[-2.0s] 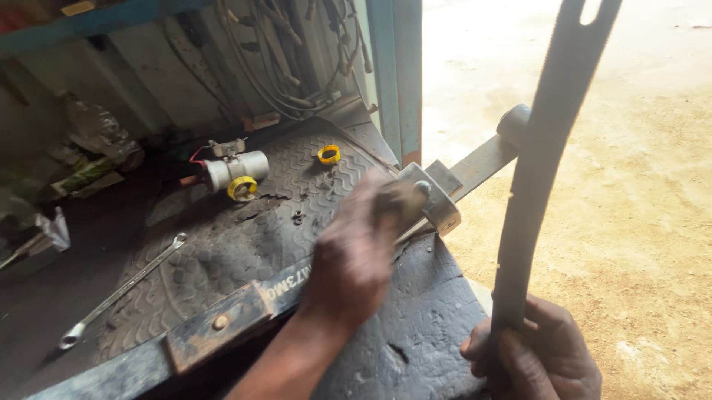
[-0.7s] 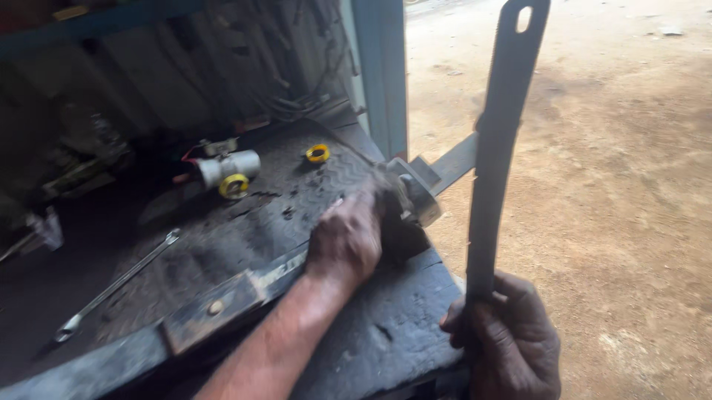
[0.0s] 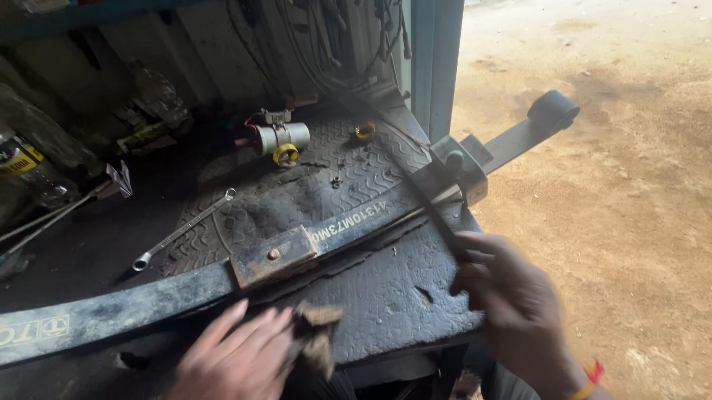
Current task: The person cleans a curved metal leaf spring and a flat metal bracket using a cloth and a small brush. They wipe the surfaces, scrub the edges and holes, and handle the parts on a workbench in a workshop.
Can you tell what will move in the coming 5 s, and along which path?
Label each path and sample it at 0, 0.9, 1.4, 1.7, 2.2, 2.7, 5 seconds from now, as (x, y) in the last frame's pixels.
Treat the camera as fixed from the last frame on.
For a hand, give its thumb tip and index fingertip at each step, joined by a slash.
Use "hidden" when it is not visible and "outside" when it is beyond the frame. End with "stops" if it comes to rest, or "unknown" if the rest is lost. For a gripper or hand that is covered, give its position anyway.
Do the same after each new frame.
flat hacksaw blade: (434, 217) (349, 280) (281, 297) (281, 297) (281, 297) (281, 297) (514, 251)
dirty brown cloth: (314, 339) (327, 331) (521, 160) (517, 152) (495, 179) (196, 342) (262, 330)
left hand: (291, 353)/(286, 336) (342, 328)/(317, 300) unknown
right hand: (463, 275)/(448, 242) (384, 305)/(356, 273) (515, 136)/(517, 125) (510, 122)/(506, 116) (486, 170)/(489, 141) (238, 361)/(222, 331) (478, 239)/(469, 215)

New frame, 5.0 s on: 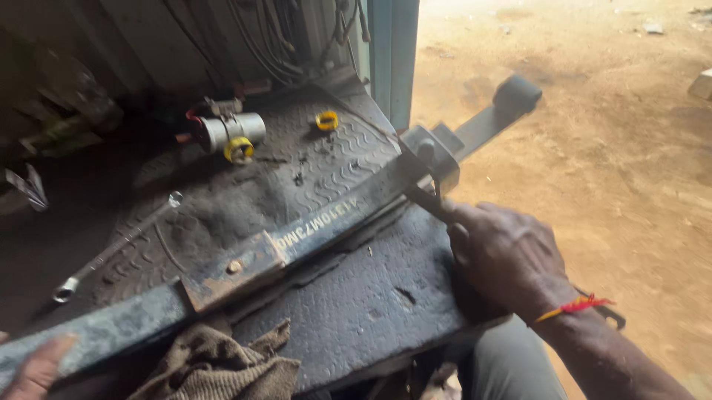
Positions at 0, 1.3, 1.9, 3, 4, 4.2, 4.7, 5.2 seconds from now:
curved metal leaf spring: hidden (303, 235) (295, 242) (328, 213) (345, 205) (335, 211) (326, 207) (327, 208)
flat hacksaw blade: (489, 242) (574, 173) (568, 174) (538, 183) (557, 181) (570, 186) (554, 188) (550, 188)
right hand: (452, 233)/(440, 209) (514, 137)/(509, 125) (509, 136)/(509, 139) (477, 156)/(467, 145) (492, 156)/(483, 141) (496, 164)/(492, 160) (491, 164)/(486, 153) (485, 153)/(477, 141)

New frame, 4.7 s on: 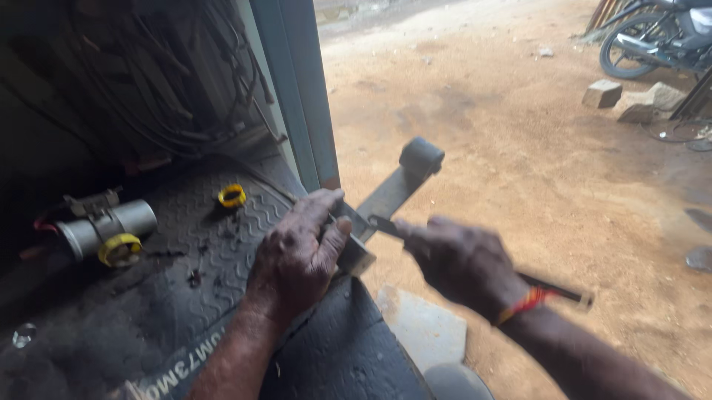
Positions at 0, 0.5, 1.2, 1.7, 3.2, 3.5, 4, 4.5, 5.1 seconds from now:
curved metal leaf spring: (195, 351) (197, 351) (196, 357) (194, 360) (170, 376) (172, 379) (176, 378) (180, 373) (163, 382)
flat hacksaw blade: (481, 262) (477, 263) (484, 249) (458, 242) (481, 229) (489, 166) (473, 150) (514, 218) (416, 291)
left hand: (343, 220)/(334, 191) (344, 220)/(336, 191) (342, 223)/(333, 196) (340, 223)/(333, 194) (339, 220)/(333, 192) (337, 220)/(327, 190) (318, 212)/(309, 180) (388, 260)/(340, 198) (340, 203)/(322, 187)
right hand: (412, 239)/(405, 224) (403, 227)/(394, 212) (422, 215)/(423, 214) (408, 219)/(418, 226) (400, 235)/(387, 229) (393, 217)/(389, 217) (398, 206)/(388, 209) (429, 235)/(425, 216) (427, 325)/(410, 277)

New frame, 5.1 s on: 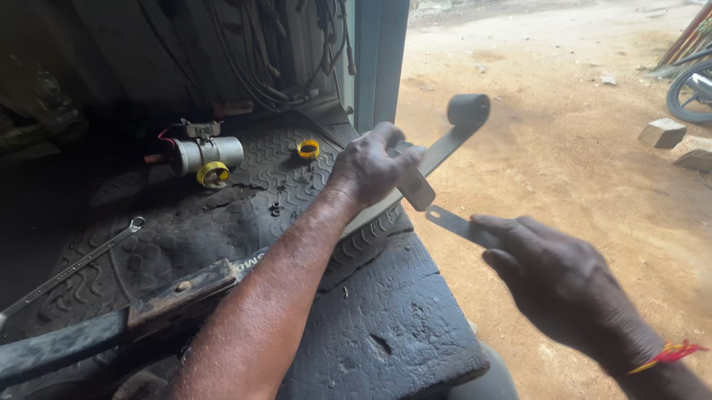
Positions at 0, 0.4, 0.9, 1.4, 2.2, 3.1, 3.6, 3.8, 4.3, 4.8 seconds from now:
flat hacksaw blade: (478, 233) (518, 272) (496, 242) (491, 250) (440, 228) (450, 214) (465, 228) (463, 216) (460, 219) (449, 230)
left hand: (423, 152)/(402, 140) (419, 156)/(393, 138) (414, 149)/(401, 132) (419, 147)/(403, 127) (397, 132)/(397, 128) (419, 166)/(425, 155) (427, 170)/(426, 152) (426, 169)/(426, 152) (429, 174)/(429, 155) (427, 168)/(427, 149)
right hand: (483, 261)/(475, 221) (438, 246)/(428, 228) (422, 221)/(409, 215) (406, 236)/(378, 227) (439, 250)/(431, 215) (458, 249)/(448, 210) (491, 247)/(474, 233) (480, 222)/(465, 216) (491, 229)/(476, 221) (471, 230)/(455, 230)

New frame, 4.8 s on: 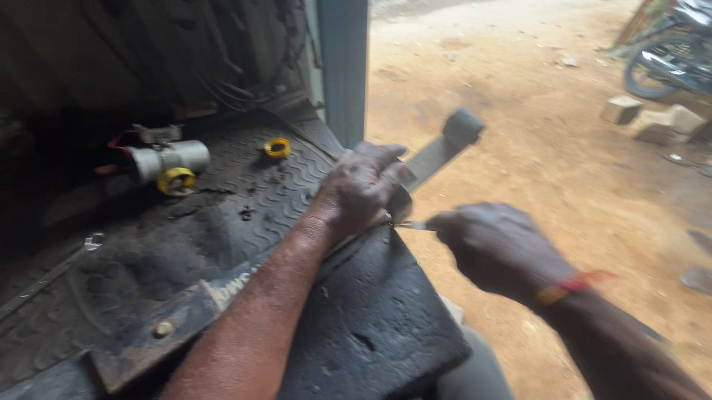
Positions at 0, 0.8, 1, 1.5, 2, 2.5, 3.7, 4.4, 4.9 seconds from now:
curved metal leaf spring: (236, 287) (310, 261) (307, 256) (312, 256) (310, 257) (313, 253) (313, 250) (312, 257) (312, 259)
flat hacksaw blade: (428, 227) (534, 265) (541, 257) (536, 224) (524, 222) (501, 221) (401, 176) (411, 192) (397, 181)
left hand: (401, 165)/(400, 146) (341, 129)/(360, 131) (341, 127)/(361, 129) (342, 129)/(360, 129) (334, 126)/(356, 126) (333, 126)/(357, 130) (335, 130)/(358, 131) stops
right hand: (450, 225)/(435, 226) (439, 206)/(421, 199) (441, 201)/(428, 197) (434, 175)/(419, 179) (428, 177)/(410, 185) (397, 187)/(387, 194) (419, 198)/(412, 185) (424, 212)/(420, 194) (410, 204)/(406, 183)

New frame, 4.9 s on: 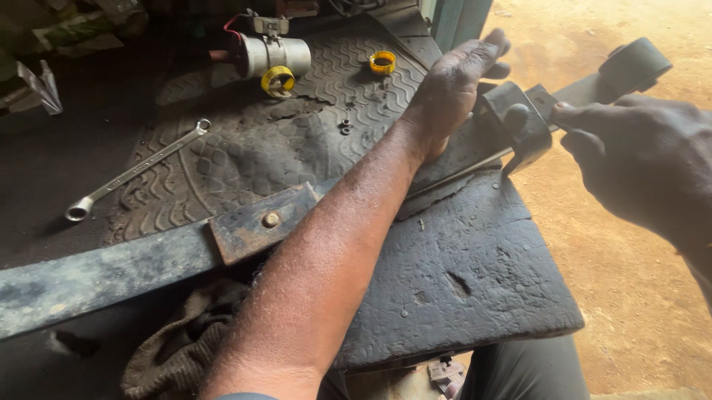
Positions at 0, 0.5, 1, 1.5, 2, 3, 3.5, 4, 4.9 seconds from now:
curved metal leaf spring: (417, 180) (427, 175) (418, 174) (409, 179) (413, 180) (416, 179) (416, 179) (390, 169) (390, 169)
flat hacksaw blade: (553, 109) (556, 105) (558, 106) (631, 140) (689, 192) (676, 177) (573, 133) (657, 281) (290, 305)
left hand: (495, 38)/(508, 39) (500, 36)/(511, 43) (498, 36)/(507, 46) (501, 34)/(506, 47) (507, 33)/(514, 50) (509, 37)/(513, 54) (535, 49)/(526, 46) outside unknown
right hand: (564, 138)/(561, 115) (571, 133)/(568, 112) (572, 137)/(566, 120) (621, 141)/(640, 113) (606, 124)/(595, 115) (592, 111)/(569, 102) (565, 137)/(557, 118) (590, 148)/(601, 118) (204, 397)/(191, 376)

